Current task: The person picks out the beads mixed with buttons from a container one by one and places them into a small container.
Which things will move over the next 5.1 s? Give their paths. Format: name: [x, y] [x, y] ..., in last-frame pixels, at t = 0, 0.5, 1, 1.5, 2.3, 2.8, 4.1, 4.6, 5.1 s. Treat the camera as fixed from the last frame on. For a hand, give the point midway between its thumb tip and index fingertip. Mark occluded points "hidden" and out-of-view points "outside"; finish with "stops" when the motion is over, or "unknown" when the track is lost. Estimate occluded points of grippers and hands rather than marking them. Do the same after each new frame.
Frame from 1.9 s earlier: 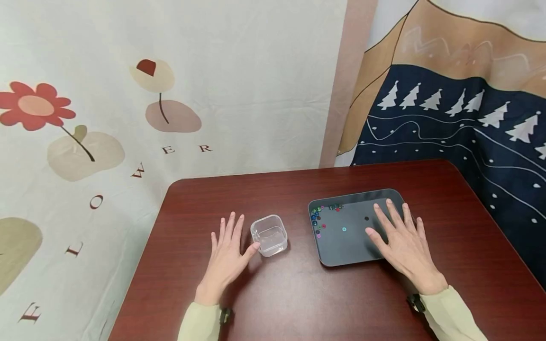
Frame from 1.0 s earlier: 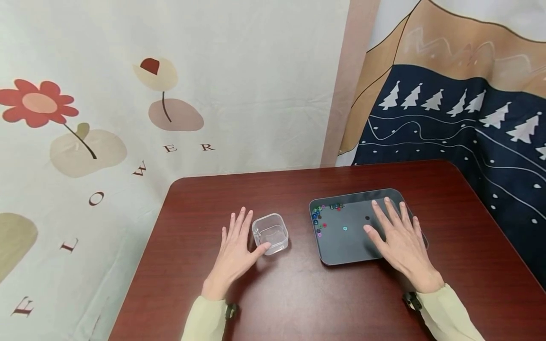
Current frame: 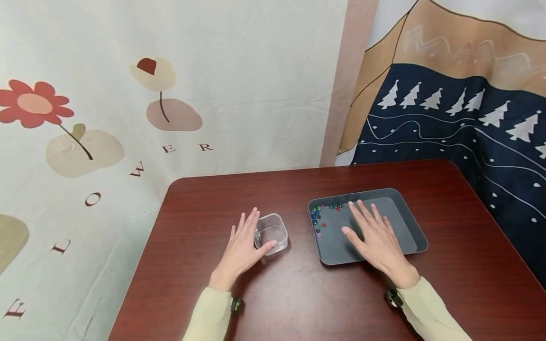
blue glass bead: [315, 223] [315, 223] [315, 223] [315, 222] [318, 222] [309, 224] [277, 228] [281, 235] [281, 235]
right hand: [340, 217] [323, 219] [310, 221] [308, 223] [310, 225] [301, 227] [269, 231] [271, 230] [303, 216]

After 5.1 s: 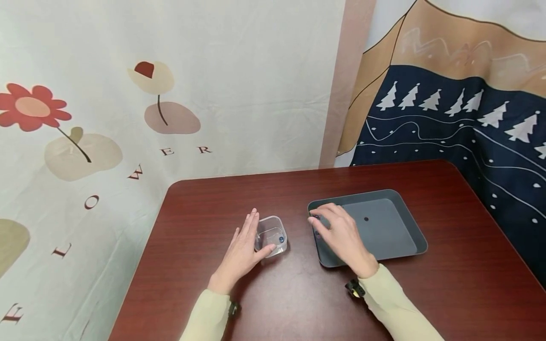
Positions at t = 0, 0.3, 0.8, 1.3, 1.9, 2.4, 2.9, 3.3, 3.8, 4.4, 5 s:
right hand: [302, 218] [317, 211] [319, 200] [312, 213] [307, 219] [309, 219] [310, 221] [311, 218] [312, 211] [311, 212] [300, 220]

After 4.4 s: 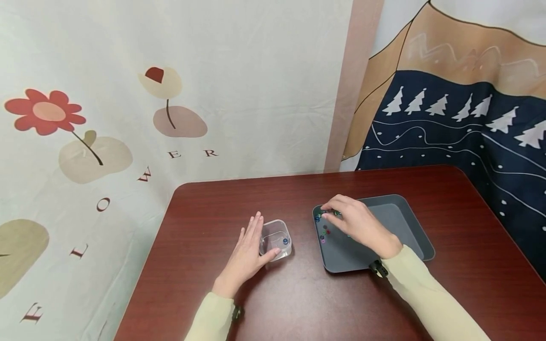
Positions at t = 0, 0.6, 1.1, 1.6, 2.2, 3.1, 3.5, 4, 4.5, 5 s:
blue glass bead: [322, 212] [312, 219] [293, 226] [279, 231] [281, 232] stops
right hand: [315, 215] [304, 223] [285, 230] [272, 234] [269, 237] [304, 223] [316, 216] [322, 204] [319, 207] [316, 216]

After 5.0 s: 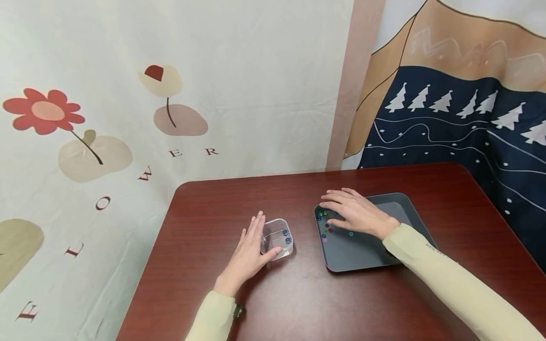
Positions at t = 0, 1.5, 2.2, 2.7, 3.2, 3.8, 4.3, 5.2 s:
blue glass bead: [319, 218] [321, 218] [324, 213] [316, 214] [301, 220] [280, 227] [281, 232] [283, 240]
right hand: [318, 216] [314, 223] [316, 219] [306, 220] [292, 225] [271, 231] [270, 230] [312, 212]

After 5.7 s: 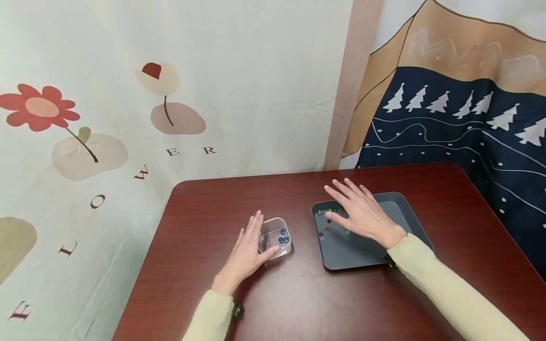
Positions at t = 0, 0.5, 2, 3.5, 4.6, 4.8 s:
right hand: [319, 203] [315, 211] [311, 219] [312, 217] [306, 214] [299, 218]

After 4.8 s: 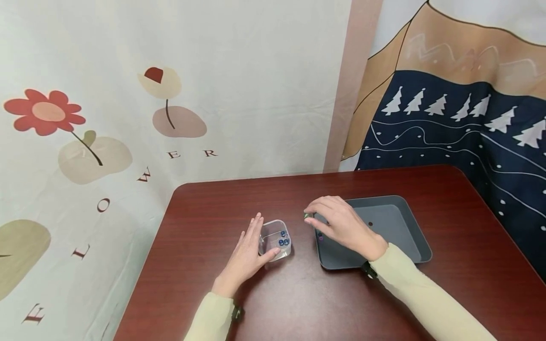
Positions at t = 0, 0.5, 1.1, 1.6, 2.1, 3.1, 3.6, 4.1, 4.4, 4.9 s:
green glass bead: [307, 215] [288, 227] [281, 229] [280, 233] [285, 239] stops
right hand: [298, 219] [280, 230] [271, 233] [271, 236] [277, 229] [327, 211] [340, 203] [343, 199] [342, 202] [341, 209]

